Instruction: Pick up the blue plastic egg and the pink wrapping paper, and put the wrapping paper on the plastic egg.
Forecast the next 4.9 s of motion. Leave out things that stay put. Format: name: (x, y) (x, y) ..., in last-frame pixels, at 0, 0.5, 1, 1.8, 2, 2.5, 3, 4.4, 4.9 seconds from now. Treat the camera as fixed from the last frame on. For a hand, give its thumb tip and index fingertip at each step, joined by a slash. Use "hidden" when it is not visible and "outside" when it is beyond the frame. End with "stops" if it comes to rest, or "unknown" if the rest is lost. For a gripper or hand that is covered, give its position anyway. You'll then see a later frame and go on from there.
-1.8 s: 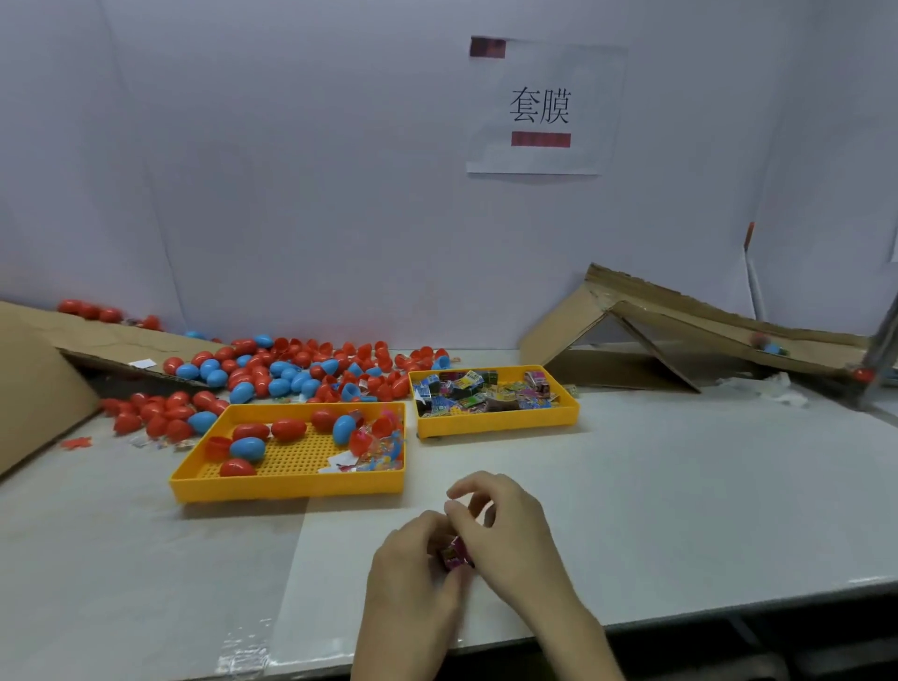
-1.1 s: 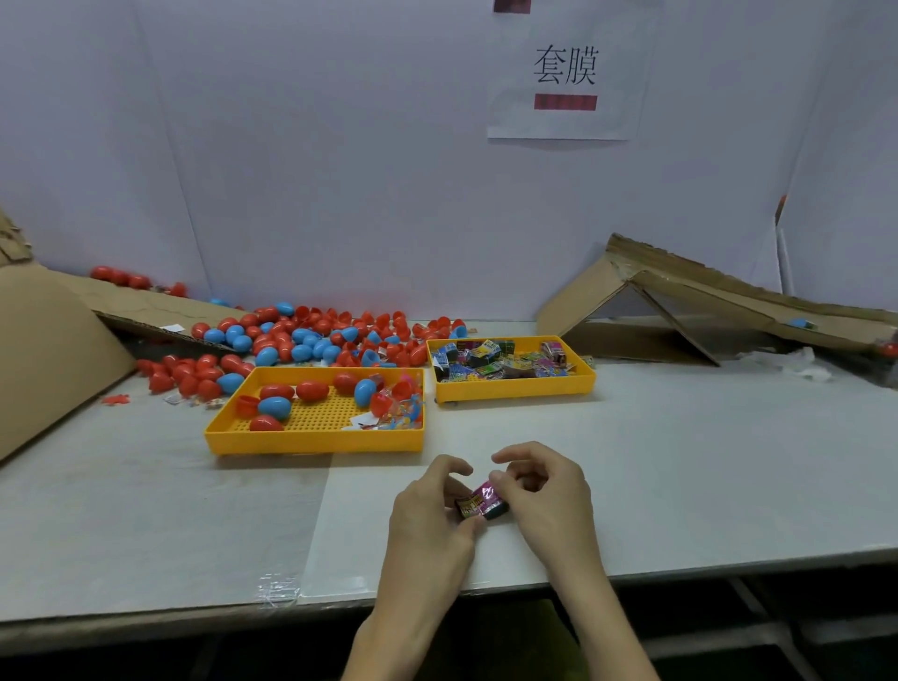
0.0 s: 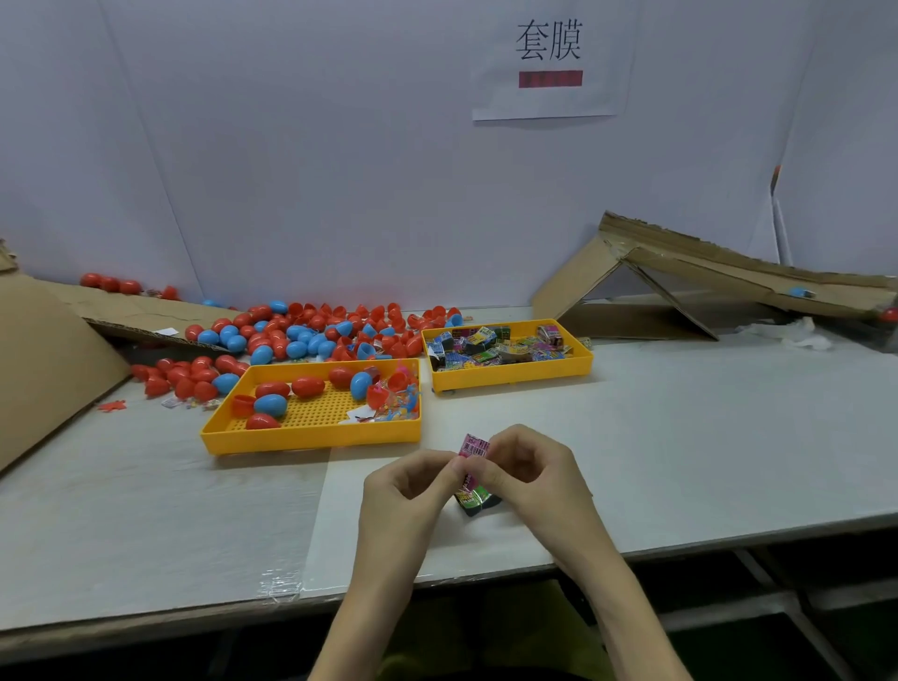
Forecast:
blue plastic egg: (361, 385) (361, 385) (361, 385) (361, 385) (361, 385) (362, 347) (457, 444) (461, 469) (465, 472)
pink wrapping sleeve: (474, 455) (471, 464) (469, 464) (476, 460) (483, 454) (496, 447) (511, 442) (481, 460) (484, 471)
left hand: (467, 460)/(475, 461) (465, 458)/(466, 465) (459, 462)/(460, 467) (363, 381)/(389, 365) (341, 374)/(374, 352) (365, 344)/(365, 333) (445, 421)/(473, 414) (461, 440)/(475, 446) (463, 442)/(477, 451)
right hand: (463, 460)/(477, 462) (476, 460)/(468, 437) (484, 466)/(480, 453) (484, 466)/(482, 444) (492, 463)/(488, 441) (508, 453)/(502, 432) (518, 445)/(520, 417) (496, 448)/(496, 429) (489, 455)/(483, 449)

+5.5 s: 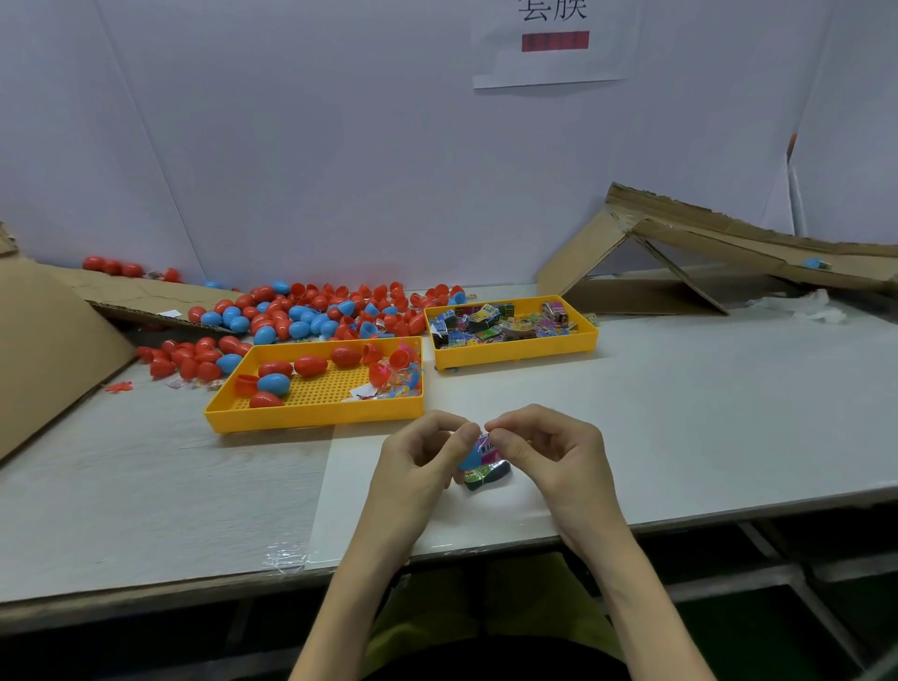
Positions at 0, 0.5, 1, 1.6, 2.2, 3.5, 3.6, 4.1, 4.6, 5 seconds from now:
blue plastic egg: (470, 454) (467, 441) (468, 445) (469, 447) (467, 447) (470, 441) (475, 443) (476, 445) (471, 444) (461, 434)
pink wrapping sleeve: (490, 448) (489, 440) (491, 445) (493, 447) (491, 448) (492, 436) (493, 435) (495, 441) (492, 442) (479, 426)
left hand: (474, 421)/(483, 427) (469, 426)/(485, 424) (479, 434)/(487, 427) (477, 436)/(482, 428) (475, 435)/(482, 429) (477, 425)/(479, 422) (483, 431)/(483, 424) (486, 435)/(484, 423) (481, 435)/(483, 429) (465, 420)/(467, 417)
right hand: (490, 427)/(485, 422) (490, 427)/(488, 420) (493, 427)/(489, 422) (496, 425)/(492, 420) (493, 428)/(486, 424) (502, 416)/(496, 400) (498, 420)/(492, 404) (503, 426)/(497, 412) (495, 431)/(494, 411) (485, 427)/(498, 428)

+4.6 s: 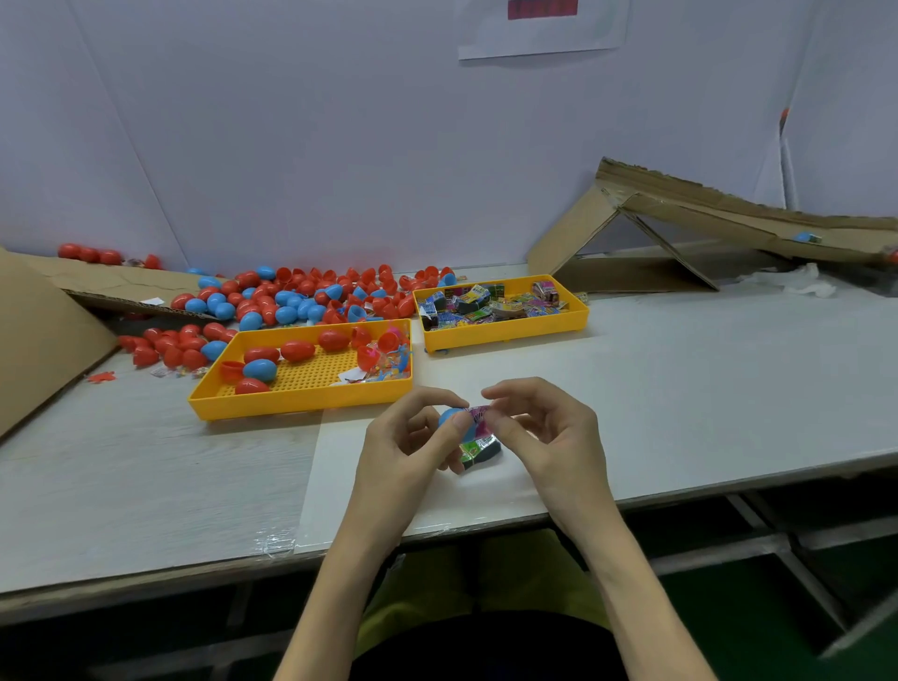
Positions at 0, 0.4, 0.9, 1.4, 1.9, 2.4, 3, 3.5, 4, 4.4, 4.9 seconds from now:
blue plastic egg: (459, 424) (449, 414) (433, 405) (440, 405) (454, 412) (460, 418) (465, 416) (456, 408) (451, 400) (457, 404) (458, 411)
pink wrapping sleeve: (480, 421) (467, 405) (449, 395) (450, 390) (460, 394) (463, 400) (463, 402) (452, 394) (448, 388) (452, 388) (454, 394)
left hand: (469, 415)/(471, 409) (452, 400)/(455, 396) (437, 393)/(440, 386) (434, 392)/(439, 382) (449, 398)/(443, 405) (457, 399)/(448, 410) (455, 409)/(453, 414) (440, 400)/(454, 408) (439, 393)/(469, 390) (440, 395)/(475, 391) (443, 393)/(484, 405)
right hand: (483, 410)/(481, 390) (473, 407)/(486, 408) (434, 441)/(437, 418) (438, 447)/(454, 397) (435, 446)/(469, 399) (452, 446)/(475, 405) (463, 440)/(484, 400) (451, 432)/(477, 386) (452, 426)/(472, 373) (460, 426)/(483, 373) (461, 438)/(476, 385)

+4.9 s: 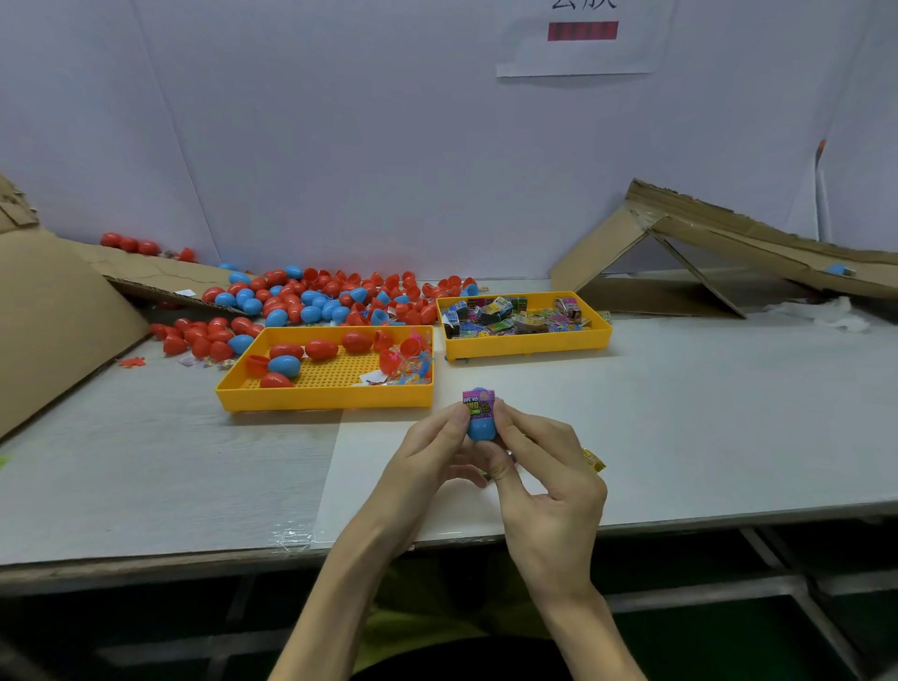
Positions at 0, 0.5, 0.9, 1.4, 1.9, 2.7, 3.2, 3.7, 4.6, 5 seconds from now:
blue plastic egg: (481, 420) (482, 415) (479, 422) (480, 421) (483, 424) (483, 427) (483, 431) (488, 430) (494, 434) (495, 436)
pink wrapping sleeve: (478, 403) (476, 401) (475, 408) (476, 405) (481, 408) (490, 415) (490, 417) (497, 420) (504, 429) (506, 429)
left hand: (467, 401)/(508, 416) (465, 403)/(502, 404) (472, 402)/(493, 389) (467, 406)/(491, 388) (475, 414)/(490, 391) (475, 417)/(499, 392) (478, 418)/(499, 392) (494, 430)/(506, 396) (494, 430)/(513, 414) (498, 432)/(503, 414)
right hand: (483, 447)/(501, 395) (483, 444)/(501, 395) (482, 450)/(493, 404) (474, 449)/(496, 397) (484, 448)/(499, 400) (498, 428)/(504, 391) (487, 434)/(504, 394) (511, 422)/(509, 413) (516, 424)/(521, 422) (518, 423)/(518, 421)

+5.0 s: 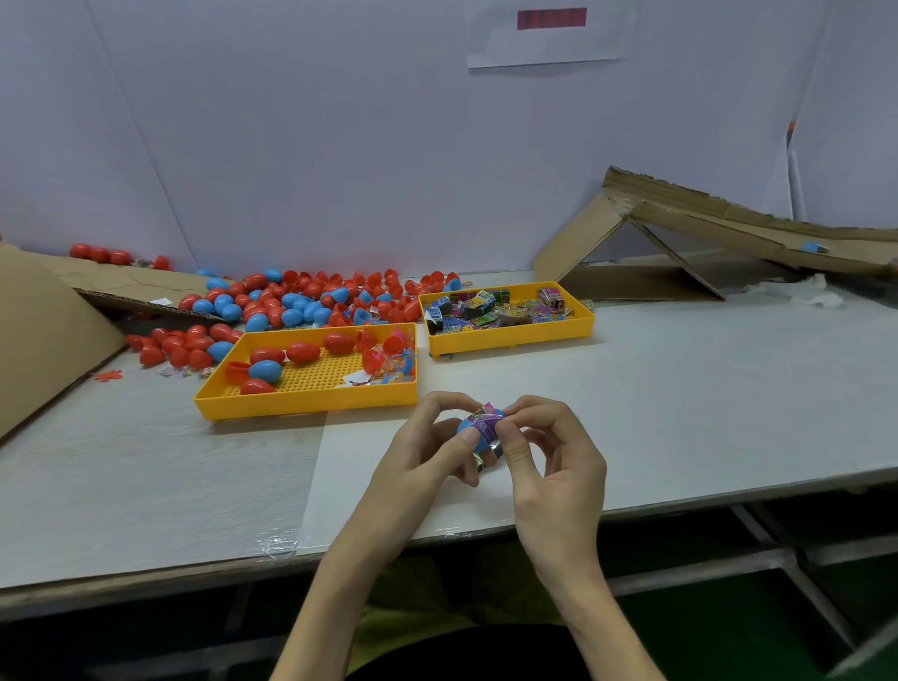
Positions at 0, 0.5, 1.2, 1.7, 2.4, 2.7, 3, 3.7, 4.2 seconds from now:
blue plastic egg: (477, 430) (462, 428) (467, 418) (474, 417) (473, 418) (474, 430) (475, 437) (481, 456) (483, 462)
pink wrapping sleeve: (488, 423) (500, 422) (518, 460) stops
left hand: (480, 426)/(485, 407) (481, 428)/(488, 402) (478, 428)/(486, 391) (475, 429)/(469, 384) (486, 427)/(474, 398) (476, 431)/(471, 425) (472, 429)/(469, 416) (483, 443)/(470, 434) (471, 424)/(495, 422)
right hand: (500, 416)/(500, 414) (515, 410)/(518, 409) (510, 393)/(508, 370) (490, 422)/(488, 391) (458, 442)/(473, 381) (454, 450)/(467, 401) (449, 454)/(466, 413) (446, 465)/(460, 451) (442, 453)/(459, 467)

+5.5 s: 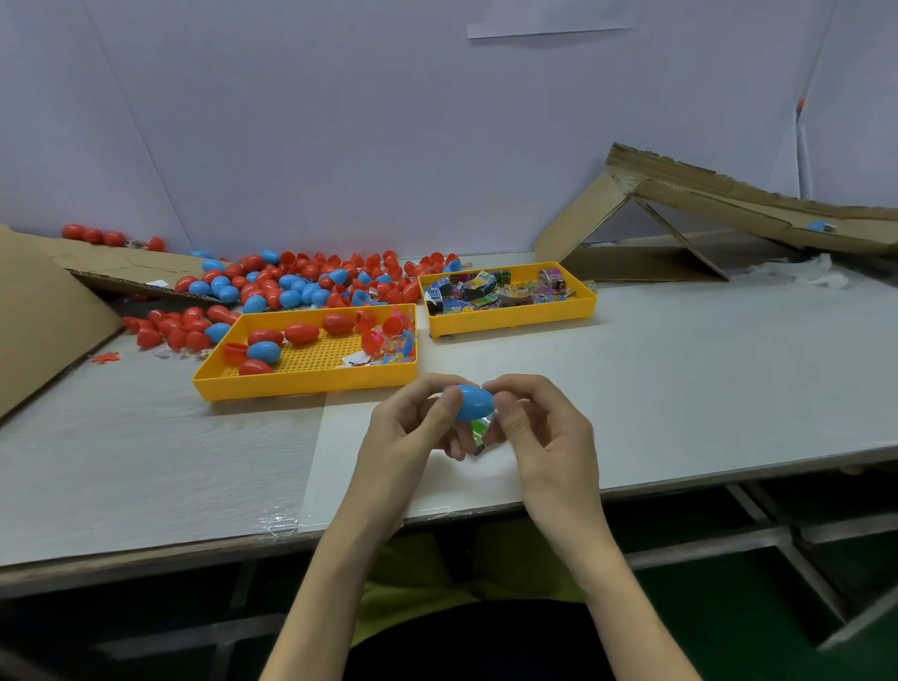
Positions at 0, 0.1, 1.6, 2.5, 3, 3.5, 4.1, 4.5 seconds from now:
blue plastic egg: (470, 403) (447, 395) (402, 394) (412, 397) (408, 399) (409, 395) (418, 396) (442, 403)
pink wrapping sleeve: (522, 438) (522, 438) (460, 398) (462, 404) (462, 414) (461, 426) (483, 401) (479, 396)
left hand: (460, 382)/(479, 387) (440, 372)/(462, 386) (458, 405)/(437, 384) (468, 403)/(447, 392) (471, 408)/(445, 395) (450, 412)/(446, 400) (459, 403)/(455, 386) (478, 411)/(483, 376)
right hand: (501, 387)/(490, 382) (544, 383)/(531, 372) (454, 406)/(471, 342) (482, 391)/(458, 373) (469, 407)/(463, 403) (468, 401)/(462, 412) (485, 391)/(490, 402) (481, 388)/(481, 392)

